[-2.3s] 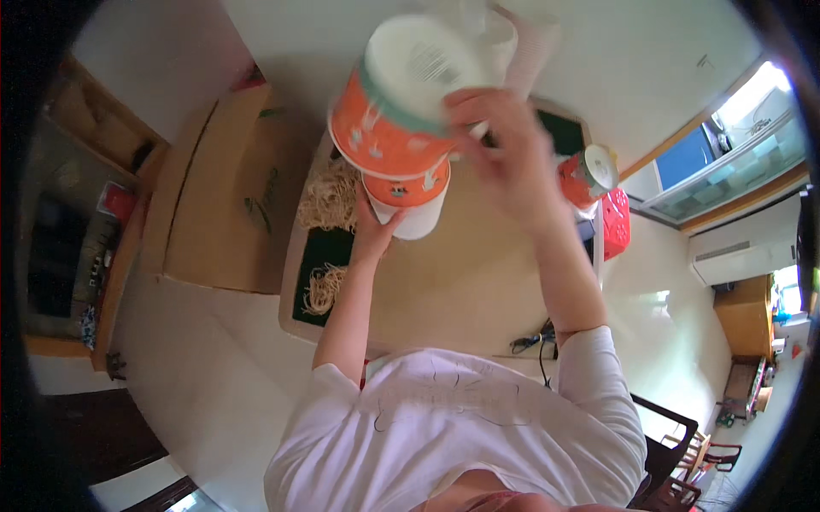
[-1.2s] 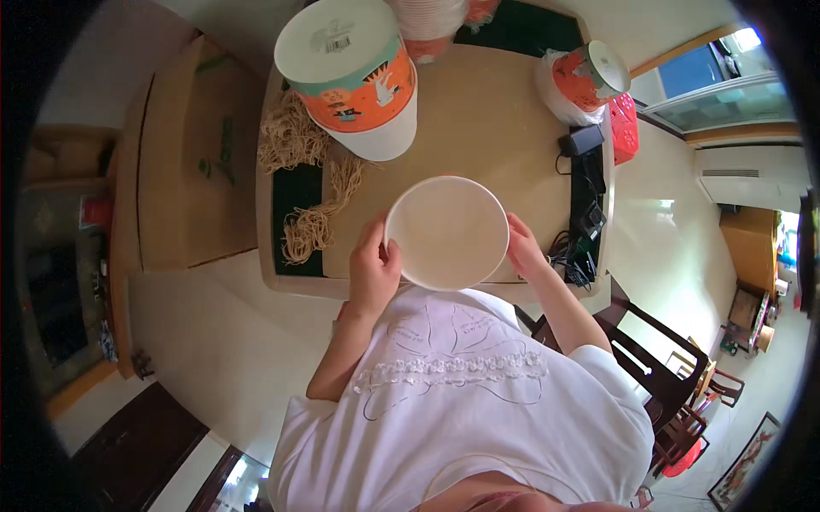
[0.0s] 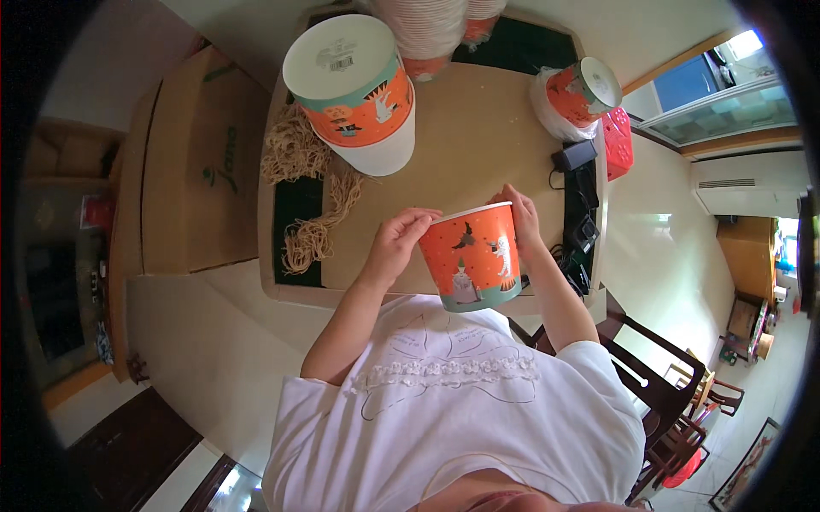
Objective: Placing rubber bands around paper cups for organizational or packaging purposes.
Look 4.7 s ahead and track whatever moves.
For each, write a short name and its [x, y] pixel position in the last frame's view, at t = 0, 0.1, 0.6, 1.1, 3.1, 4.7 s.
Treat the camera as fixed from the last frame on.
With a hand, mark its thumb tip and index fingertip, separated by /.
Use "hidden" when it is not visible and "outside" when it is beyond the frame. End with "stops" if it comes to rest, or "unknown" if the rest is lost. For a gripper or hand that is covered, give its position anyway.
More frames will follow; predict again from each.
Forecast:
orange printed paper cup: [471, 256] [471, 258] [478, 260] [500, 258] [512, 229] [439, 247]
left hand: [426, 218]/[440, 217] [428, 221]/[441, 218] [449, 233]/[457, 223] [468, 230]/[472, 225] [441, 208]/[445, 203] [327, 205]/[326, 204]
right hand: [507, 186]/[500, 206] [504, 188]/[500, 207] [502, 191]/[501, 215] [516, 189]/[522, 212] [560, 178]/[557, 200] [465, 256]/[466, 246]

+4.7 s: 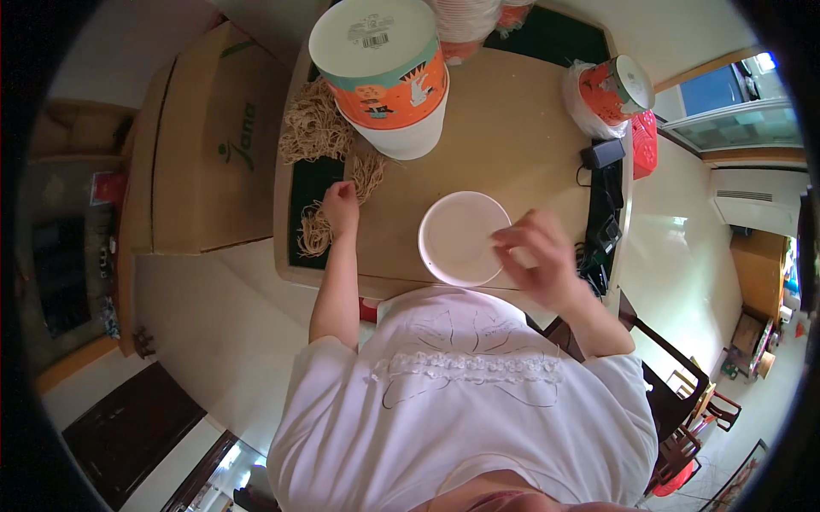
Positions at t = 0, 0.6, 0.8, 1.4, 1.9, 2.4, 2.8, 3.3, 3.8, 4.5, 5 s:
piece of beige string: hidden hidden [313, 191] [269, 185] [206, 220] [252, 204] [264, 198] [275, 193] [300, 199] [449, 210] [464, 221]
left hand: [350, 184]/[349, 183] [315, 197]/[311, 195] [290, 189]/[292, 191] [212, 210]/[205, 204] [143, 240]/[140, 236] [203, 200]/[198, 194] [214, 197]/[210, 189] [231, 193]/[226, 185] [258, 201]/[252, 190] [384, 216]/[385, 204] [457, 227]/[455, 222]
right hand: [497, 252]/[501, 243] [531, 230]/[530, 224] [524, 232]/[524, 225] [488, 243]/[487, 238] [475, 257]/[472, 250] outside outside/[410, 504] [376, 511]/[377, 496] [601, 478]/[587, 473] [535, 213]/[524, 211] [475, 234]/[471, 191]

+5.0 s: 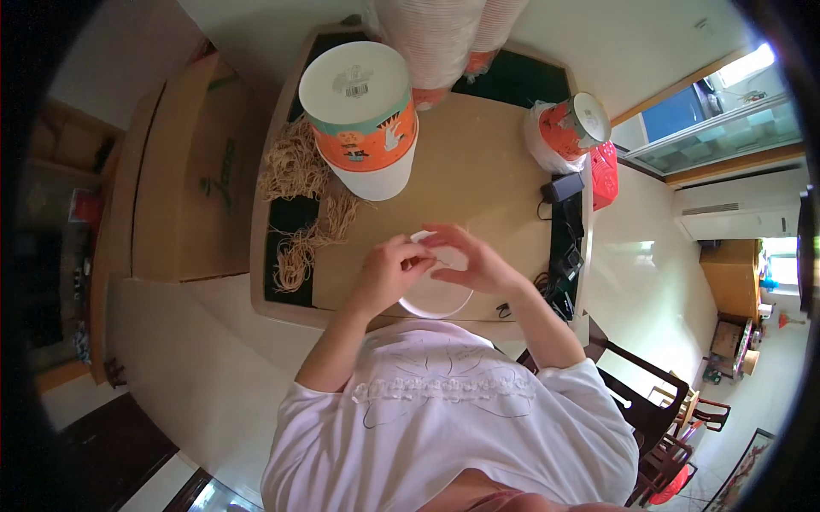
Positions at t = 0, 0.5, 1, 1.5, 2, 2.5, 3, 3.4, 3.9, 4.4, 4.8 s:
orange printed paper cup: [433, 282] [433, 282] [433, 282] [453, 269] [442, 279] [440, 256] [442, 252] [442, 252] [442, 252] [420, 252] [391, 254]
piece of beige string: [429, 256] [473, 248] [488, 234] [522, 228] [468, 226] [526, 244] [425, 287] [414, 265] [485, 254] [483, 260] [442, 273]
left hand: [423, 262]/[421, 257] [384, 260]/[379, 258] [443, 229]/[445, 215] [412, 251]/[417, 244] [411, 251]/[413, 248] [406, 268]/[399, 259] [419, 279]/[427, 281] [397, 272]/[403, 259] [393, 256]/[406, 242] [428, 269]/[424, 273] [403, 272]/[404, 259]
right hand: [440, 267]/[435, 228] [479, 247]/[480, 246] [491, 233]/[493, 235] [524, 223]/[525, 224] [470, 227]/[472, 224] [529, 243]/[531, 243] [429, 292]/[432, 286] [425, 270]/[429, 266] [491, 259]/[493, 256] [498, 267]/[499, 265] [444, 272]/[446, 272]

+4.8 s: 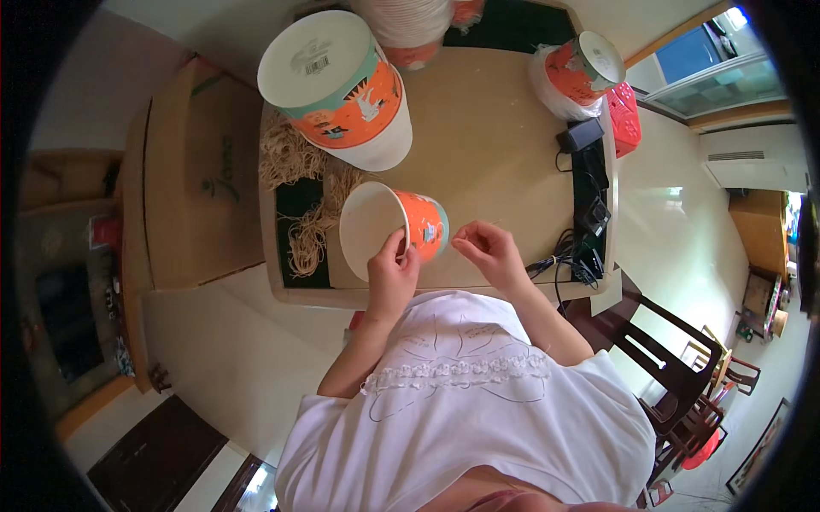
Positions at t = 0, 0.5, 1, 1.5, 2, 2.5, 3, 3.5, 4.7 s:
orange printed paper cup: [397, 228] [430, 232] [426, 224] [430, 224] [429, 235] [427, 223] [427, 223] [433, 224] [433, 240]
piece of beige string: [454, 243] [433, 243] [436, 243] [436, 238] [435, 234] [435, 237] [439, 239] [431, 237] [438, 242]
left hand: [412, 246]/[412, 232] [420, 255]/[426, 228] [428, 249]/[427, 227] [425, 237]/[421, 238] [405, 240]/[395, 214] [424, 244]/[425, 236] [425, 240]/[421, 239] [421, 237]/[419, 239] [422, 249]/[433, 239]
right hand: [455, 242]/[458, 242] [435, 244]/[438, 240] [439, 233]/[437, 236] [437, 240]/[439, 237] [436, 238]/[437, 234] [435, 239]/[435, 239] [438, 243]/[438, 237] [432, 241]/[434, 237] [445, 250]/[447, 243]

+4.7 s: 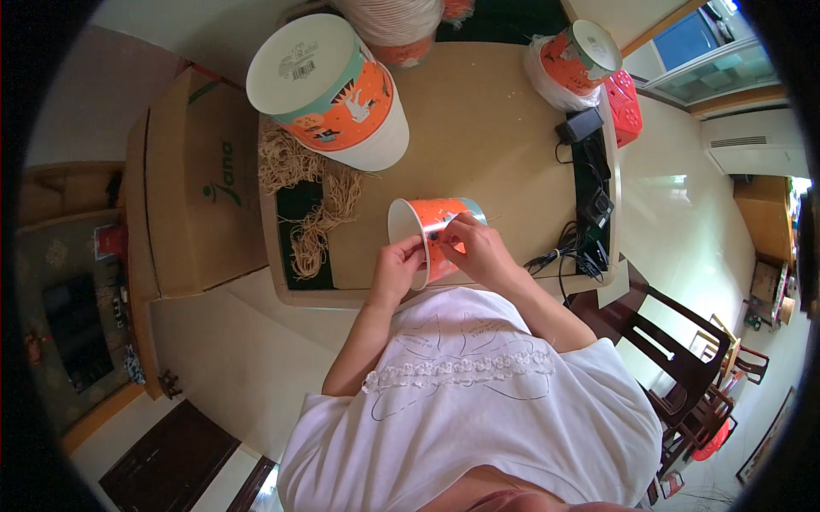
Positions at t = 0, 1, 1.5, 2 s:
orange printed paper cup: [433, 238] [407, 240] [413, 235] [413, 235]
piece of beige string: [438, 239] [447, 245] [437, 237] [423, 218]
left hand: [423, 248]/[433, 237] [441, 251]/[440, 249] [423, 250]/[424, 247] [455, 250]/[455, 244]
right hand: [445, 247]/[447, 240] [452, 253]/[452, 244] [507, 233]/[503, 220] [412, 208]/[398, 199]

